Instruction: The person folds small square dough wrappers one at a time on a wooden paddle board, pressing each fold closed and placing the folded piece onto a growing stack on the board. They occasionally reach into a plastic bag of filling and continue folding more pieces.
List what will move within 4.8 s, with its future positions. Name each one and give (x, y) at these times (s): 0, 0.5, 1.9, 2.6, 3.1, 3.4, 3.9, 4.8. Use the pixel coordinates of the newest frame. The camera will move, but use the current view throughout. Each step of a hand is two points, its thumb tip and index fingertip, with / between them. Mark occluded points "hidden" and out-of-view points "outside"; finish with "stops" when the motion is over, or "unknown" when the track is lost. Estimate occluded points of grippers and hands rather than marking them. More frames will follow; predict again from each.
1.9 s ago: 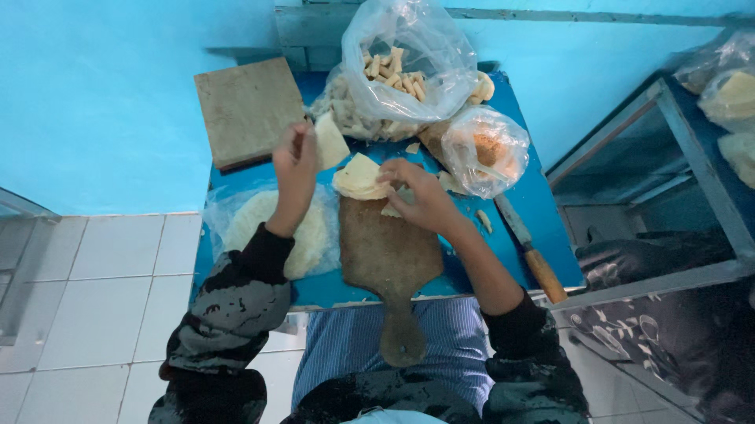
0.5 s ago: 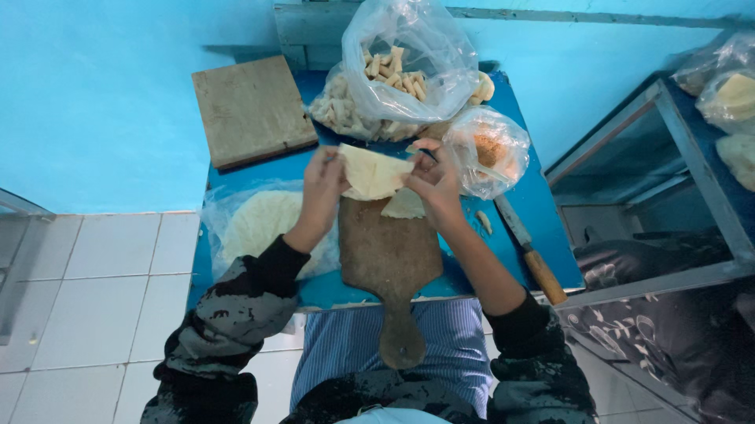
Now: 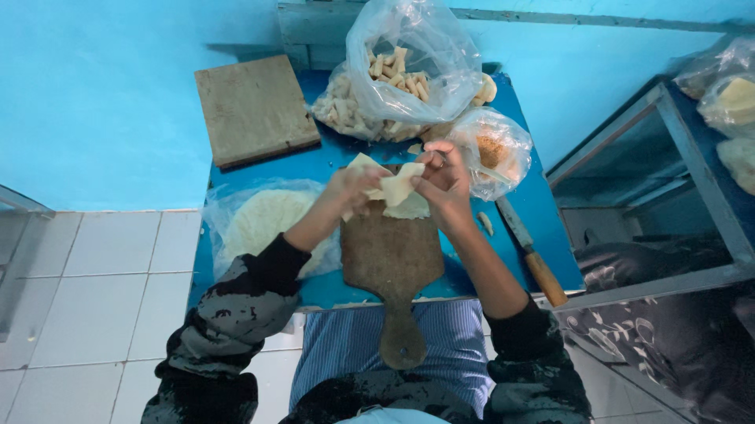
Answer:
thin pale dough wrapper: (399, 186) (400, 191) (398, 194) (404, 186) (404, 181) (404, 183) (348, 160) (394, 208)
left hand: (375, 186)/(384, 179) (399, 188)/(402, 184) (385, 191)/(382, 168) (401, 199)/(396, 182) (400, 197)/(397, 190) (399, 196)/(392, 191) (328, 143)/(333, 142) (397, 210)/(400, 207)
right hand: (411, 183)/(427, 146) (417, 186)/(415, 149) (406, 190)/(421, 156) (409, 188)/(423, 157) (408, 188)/(422, 158) (406, 191)/(417, 161) (433, 171)/(442, 149) (408, 212)/(407, 170)

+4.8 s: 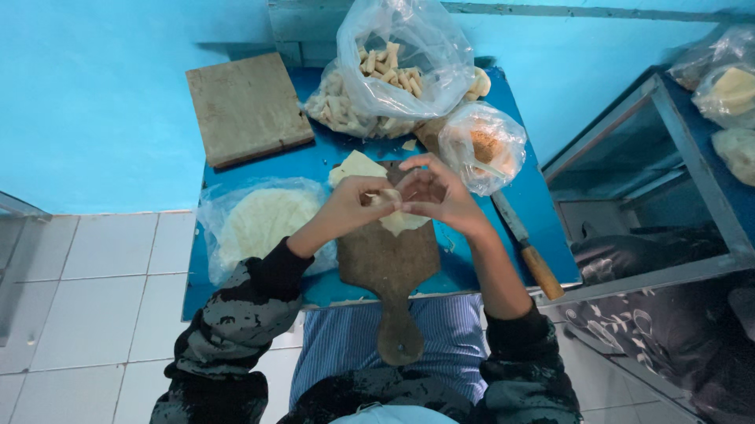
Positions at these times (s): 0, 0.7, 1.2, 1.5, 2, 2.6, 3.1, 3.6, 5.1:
thin pale dough wrapper: (390, 205) (390, 217) (400, 218) (403, 219) stops
left hand: (394, 207)/(396, 204) (390, 229)/(391, 216) (390, 226)/(381, 223) (393, 229)/(378, 230) (380, 248)/(367, 239) (374, 201)/(383, 181) (376, 200)/(384, 175) (386, 210)/(394, 179) (378, 204)/(378, 193)
right hand: (404, 208)/(402, 167) (402, 215)/(394, 176) (417, 221)/(405, 184) (420, 219)/(414, 183) (416, 217)/(412, 181) (413, 205)/(414, 174) (405, 206)/(398, 178) (405, 197)/(408, 165) (417, 210)/(415, 191)

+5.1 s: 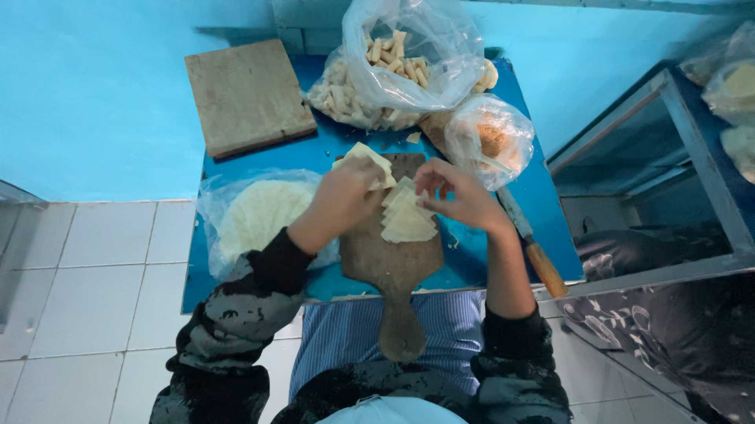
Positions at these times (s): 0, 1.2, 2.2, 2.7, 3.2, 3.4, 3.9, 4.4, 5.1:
thin pale dough wrapper: hidden (347, 126) (407, 231) (408, 234) (408, 234) (408, 234) (408, 234) hidden hidden
thin pale dough wrapper: hidden hidden hidden hidden (373, 165) (364, 151) (400, 175) (408, 228) (414, 239)
left hand: (380, 198)/(380, 186) (342, 130)/(341, 129) (394, 238)/(403, 206) (369, 176)/(366, 168) (368, 164)/(365, 163) (359, 141)/(356, 142) (391, 178)/(392, 169) (407, 235)/(410, 205) (400, 248)/(416, 213)
right hand: (419, 204)/(417, 185) (403, 172)/(402, 144) (422, 233)/(435, 189) (410, 194)/(407, 164) (403, 185)/(392, 156) (402, 184)/(392, 153) (411, 174)/(410, 146) (422, 235)/(439, 190) (422, 252)/(436, 217)

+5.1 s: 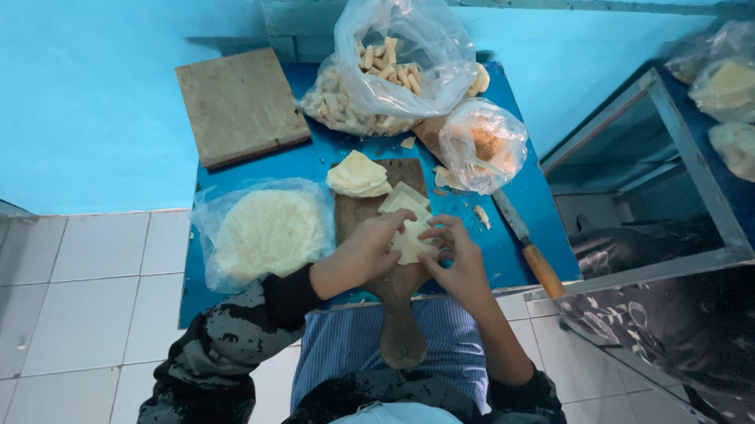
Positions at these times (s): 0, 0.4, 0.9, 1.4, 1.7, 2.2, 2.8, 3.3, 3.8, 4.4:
thin pale dough wrapper: (356, 171) (356, 171) (356, 171) (363, 169) (362, 168) (336, 142) (416, 253) (410, 267) stops
left hand: (398, 253)/(412, 217) (398, 262)/(414, 224) (361, 190)/(369, 177) (346, 172)/(346, 172) (344, 171)/(346, 170) (326, 124)/(326, 125) (407, 250)/(409, 235) (398, 264)/(396, 242) (389, 266)/(378, 244) (379, 257)/(366, 239)
right hand: (420, 256)/(432, 221) (420, 260)/(433, 225) (428, 255)/(441, 226) (385, 228)/(385, 194) (383, 206)/(378, 180) (378, 207)/(376, 180) (432, 253)/(442, 211) (416, 265)/(426, 228) (452, 263)/(456, 226) (507, 250)/(477, 233)

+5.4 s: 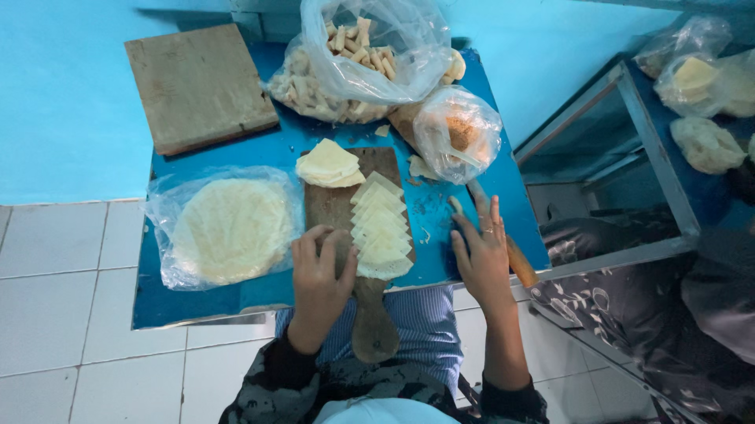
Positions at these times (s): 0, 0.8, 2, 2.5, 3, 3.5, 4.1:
left hand: (353, 250)/(343, 233) (362, 258)/(356, 239) (375, 269)/(374, 254) stops
right hand: (454, 235)/(454, 216) (475, 243)/(457, 226) (414, 243)/(397, 231) (417, 233)/(386, 218) (415, 225)/(390, 213) (411, 223)/(387, 204) (424, 216)/(389, 201)

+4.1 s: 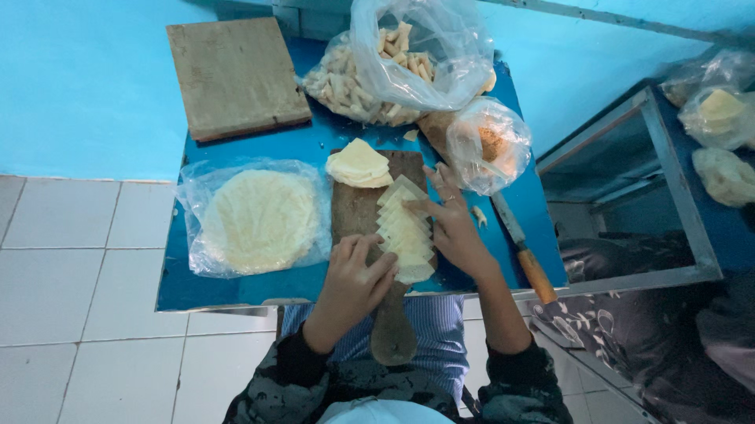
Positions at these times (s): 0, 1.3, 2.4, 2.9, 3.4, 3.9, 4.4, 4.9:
white plastic spoon: hidden hidden hidden (496, 141) (496, 162) (508, 162) (504, 160) (417, 253)
left hand: (393, 272)/(392, 257) (393, 272)/(393, 256) (388, 266)/(389, 252) (387, 264)/(387, 250) (378, 267)/(368, 246) (375, 263)/(368, 257) (375, 257)/(373, 246) (369, 260)/(366, 244)
right hand: (439, 223)/(406, 205) (436, 205)/(407, 175) (477, 179)/(479, 161) (490, 151)/(502, 133) (513, 154)/(537, 140) (528, 158)/(555, 145) (529, 165)/(560, 154) (449, 255)/(473, 237)

